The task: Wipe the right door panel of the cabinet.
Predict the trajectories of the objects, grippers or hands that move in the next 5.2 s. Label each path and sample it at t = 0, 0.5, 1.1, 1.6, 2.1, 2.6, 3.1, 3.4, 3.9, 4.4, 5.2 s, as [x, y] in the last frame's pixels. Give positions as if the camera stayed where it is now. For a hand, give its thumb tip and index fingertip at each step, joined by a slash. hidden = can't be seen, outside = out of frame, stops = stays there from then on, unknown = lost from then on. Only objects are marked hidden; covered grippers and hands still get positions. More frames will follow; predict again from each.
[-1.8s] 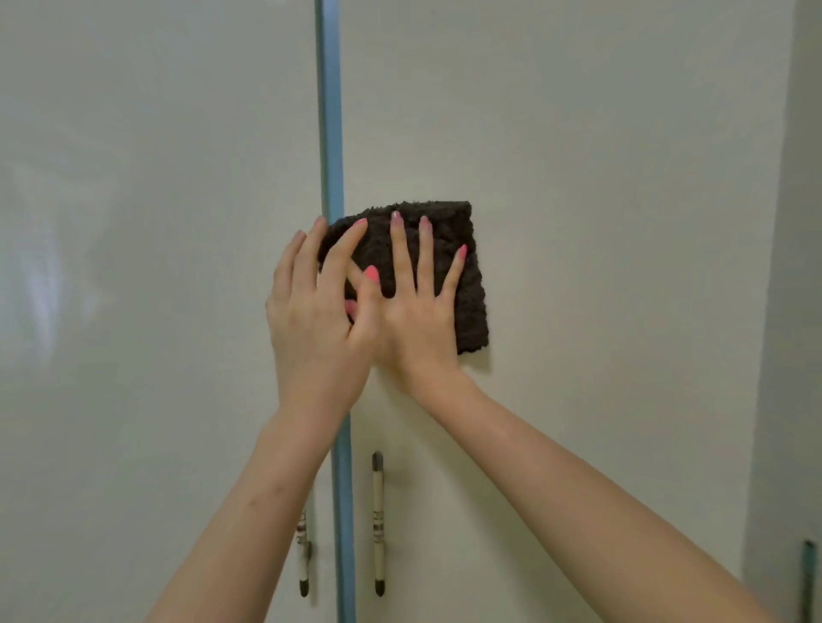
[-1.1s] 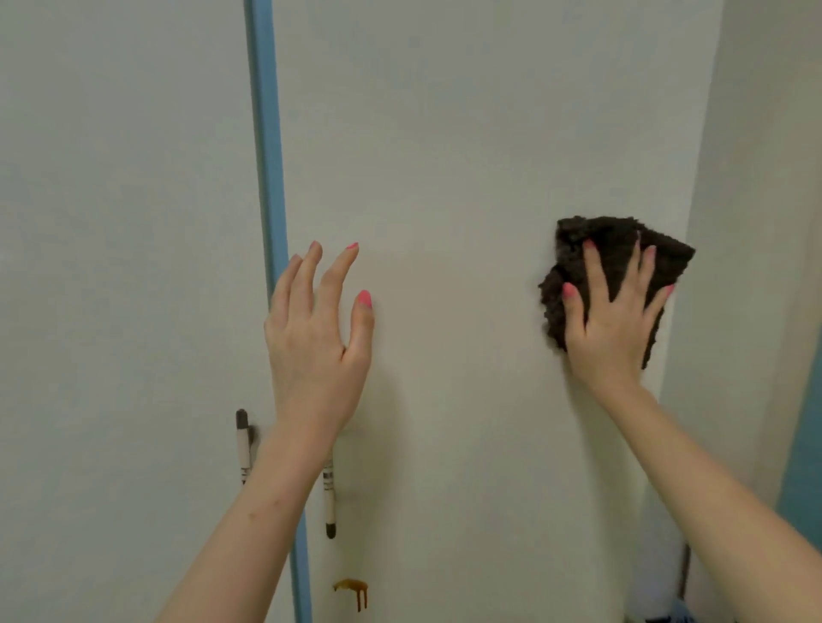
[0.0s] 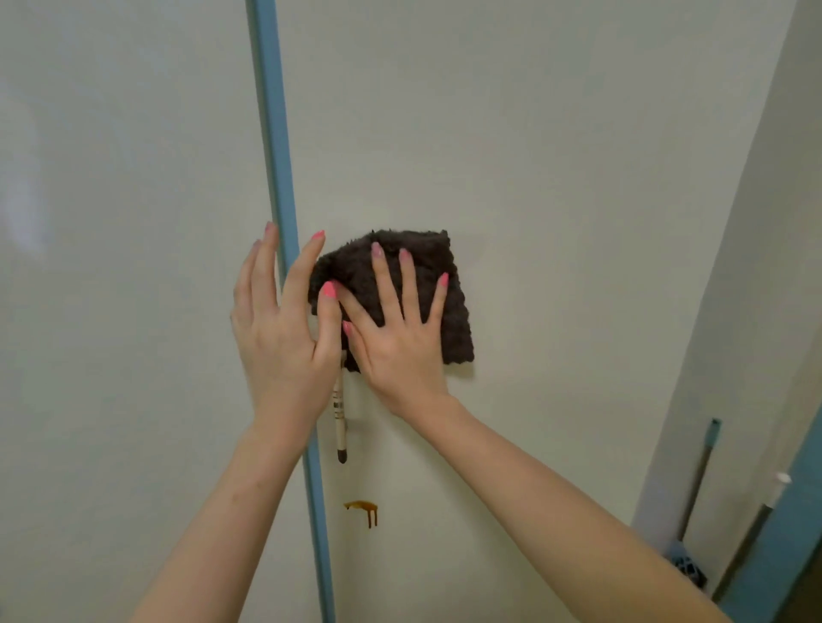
dark brown rag: [396, 301] [493, 384] [593, 461] [472, 475] [385, 475] [422, 528] [520, 406] [459, 533] [527, 435] [513, 519] [446, 560]
left hand: [322, 282]/[314, 231] [373, 329]/[365, 283] [389, 366]/[382, 321] [331, 400]/[329, 359] [305, 410]/[304, 367] [312, 451]/[311, 408] [333, 428]/[334, 385] [342, 454]/[342, 407] [364, 455]/[363, 412] [381, 536]/[372, 494] [350, 622]/[344, 569]
right hand: [349, 314]/[342, 271] [465, 383]/[470, 346] [557, 458]/[570, 428] [426, 483]/[429, 441] [337, 485]/[339, 452] [401, 541]/[385, 524] [477, 399]/[490, 366] [445, 554]/[427, 535] [493, 437]/[487, 408] [484, 515]/[483, 489] [404, 561]/[421, 525]

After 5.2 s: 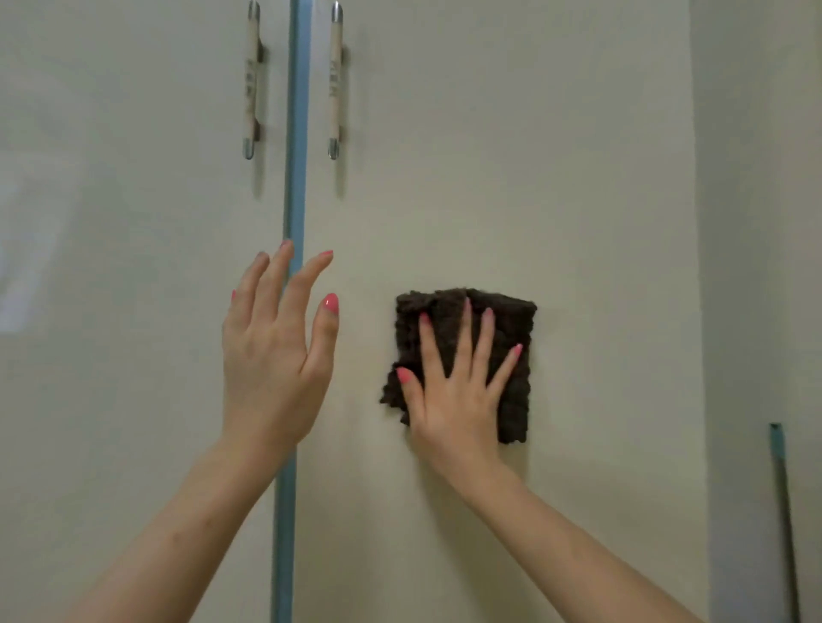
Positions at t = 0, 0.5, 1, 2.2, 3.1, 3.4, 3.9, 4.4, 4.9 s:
dark brown rag: [462, 365] [351, 405] [668, 411] [362, 558] outside outside outside outside outside
left hand: [327, 297]/[325, 249] [316, 356]/[310, 294] [365, 422]/[357, 366] [317, 537]/[317, 477] [314, 599]/[310, 536] [289, 616]/[288, 546] outside/[299, 595] outside outside
right hand: [404, 365]/[428, 315] [294, 426]/[308, 357] [624, 401]/[637, 358] [303, 568]/[320, 513] outside outside/[431, 578] outside outside/[636, 611] outside

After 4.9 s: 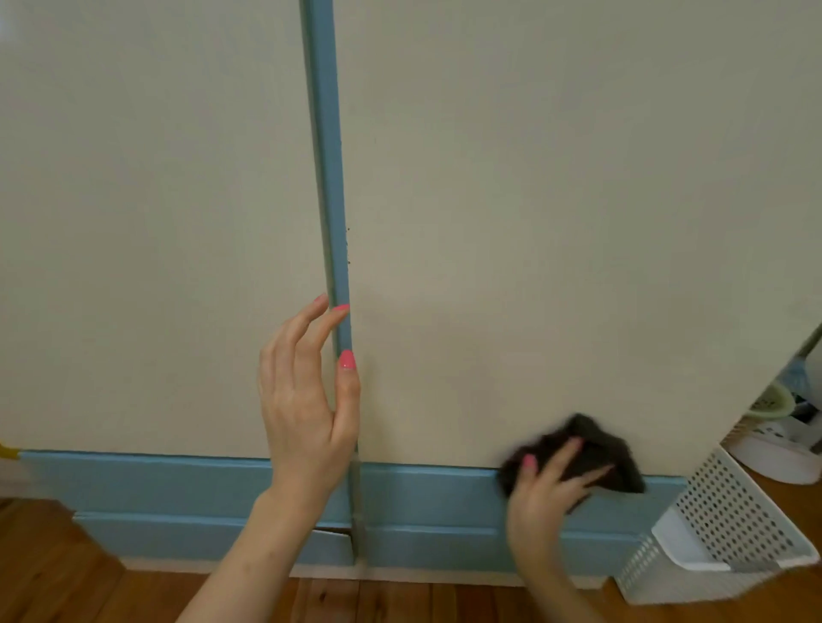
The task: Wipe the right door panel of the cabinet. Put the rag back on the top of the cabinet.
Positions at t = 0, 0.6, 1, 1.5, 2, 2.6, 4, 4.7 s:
dark brown rag: [573, 462] [484, 381] [738, 383] outside hidden hidden outside outside
left hand: [343, 348]/[339, 303] [348, 337]/[342, 290] [414, 307]/[417, 252] unknown
right hand: [537, 445]/[576, 429] [458, 394]/[437, 365] [702, 359]/[758, 335] outside unknown

